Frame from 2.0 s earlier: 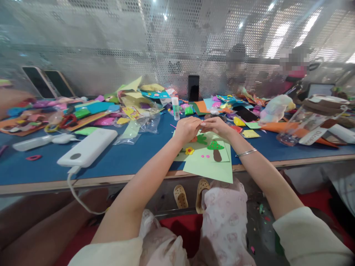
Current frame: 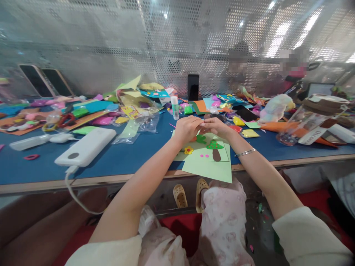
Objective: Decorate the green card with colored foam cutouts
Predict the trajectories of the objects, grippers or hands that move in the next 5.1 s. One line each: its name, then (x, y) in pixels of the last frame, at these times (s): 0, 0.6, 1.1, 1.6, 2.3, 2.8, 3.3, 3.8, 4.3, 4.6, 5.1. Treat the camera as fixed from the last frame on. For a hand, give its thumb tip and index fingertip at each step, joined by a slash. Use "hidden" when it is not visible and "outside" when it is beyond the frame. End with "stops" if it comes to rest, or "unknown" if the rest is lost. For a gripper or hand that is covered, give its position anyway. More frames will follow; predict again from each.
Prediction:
small pink and light-blue foam cutout: hidden hidden hidden hidden (199, 118) (200, 127) (203, 130) (202, 127) (204, 128) (201, 126) (201, 120)
left hand: (203, 124)/(203, 123) (202, 123)/(203, 120) (203, 124)/(203, 122) (203, 126)/(207, 120) (200, 119)/(196, 125) (202, 125)/(197, 132) (203, 125)/(197, 132) (202, 126)/(198, 131) (204, 128)/(200, 134) (202, 124)/(199, 130) (201, 122)/(199, 127)
right hand: (202, 126)/(197, 127) (203, 124)/(199, 126) (207, 113)/(200, 127) (203, 118)/(202, 123) (202, 125)/(201, 132) (202, 130)/(204, 135) (203, 134)/(204, 137) (203, 131)/(204, 134) (203, 134)/(207, 136) (203, 131)/(204, 134) (205, 130)/(200, 124)

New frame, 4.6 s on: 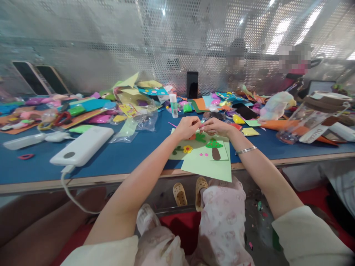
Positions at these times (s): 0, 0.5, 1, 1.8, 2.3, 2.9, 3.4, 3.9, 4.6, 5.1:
left hand: (202, 123)/(198, 128) (200, 120)/(198, 125) (201, 124)/(198, 126) (200, 125)/(198, 125) (201, 126)/(199, 126) (201, 122)/(201, 122) stops
right hand: (203, 130)/(204, 132) (205, 128)/(199, 122) (209, 127)/(199, 109) (209, 124)/(201, 110) (217, 102)/(220, 118) (211, 107)/(203, 120) (210, 108)/(203, 122) (209, 108)/(203, 122) (208, 112)/(202, 117) (214, 120)/(205, 106)

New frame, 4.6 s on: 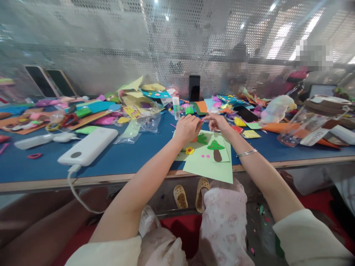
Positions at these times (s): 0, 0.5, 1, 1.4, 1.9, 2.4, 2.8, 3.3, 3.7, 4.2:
right hand: (209, 115)/(204, 120) (216, 123)/(207, 109) (220, 104)/(219, 120) (219, 104)/(218, 122) (216, 106)/(211, 124) (214, 108)/(206, 124) (209, 113)/(208, 129) (205, 121)/(213, 127) (205, 125)/(205, 129) (205, 121)/(215, 130)

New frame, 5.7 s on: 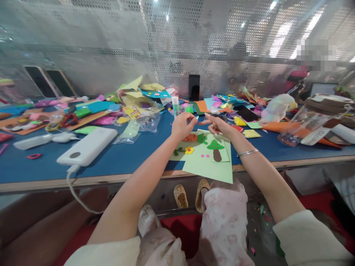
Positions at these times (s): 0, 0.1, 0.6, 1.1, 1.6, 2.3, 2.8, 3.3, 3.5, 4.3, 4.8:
small pink and light-blue foam cutout: (197, 117) (197, 118) (198, 118) (202, 121) (202, 123) (203, 126) (203, 127) (202, 126) (201, 121) (202, 127) (203, 127)
left hand: (197, 119)/(195, 121) (197, 119)/(196, 121) (197, 118)/(196, 119) (202, 123)/(203, 119) (200, 121)/(199, 125) (201, 123)/(199, 127) (201, 124)/(197, 129) (201, 123)/(199, 128) (201, 121)/(200, 126) (202, 124)/(198, 129) (203, 127)/(201, 131)
right hand: (206, 116)/(200, 126) (209, 113)/(200, 125) (210, 111)/(200, 118) (202, 128)/(202, 129) (202, 125)/(203, 128) (203, 129)/(203, 131) (204, 129)/(204, 132) (203, 130)/(203, 133) (203, 127)/(205, 132) (203, 130)/(205, 134) (204, 132)/(208, 134)

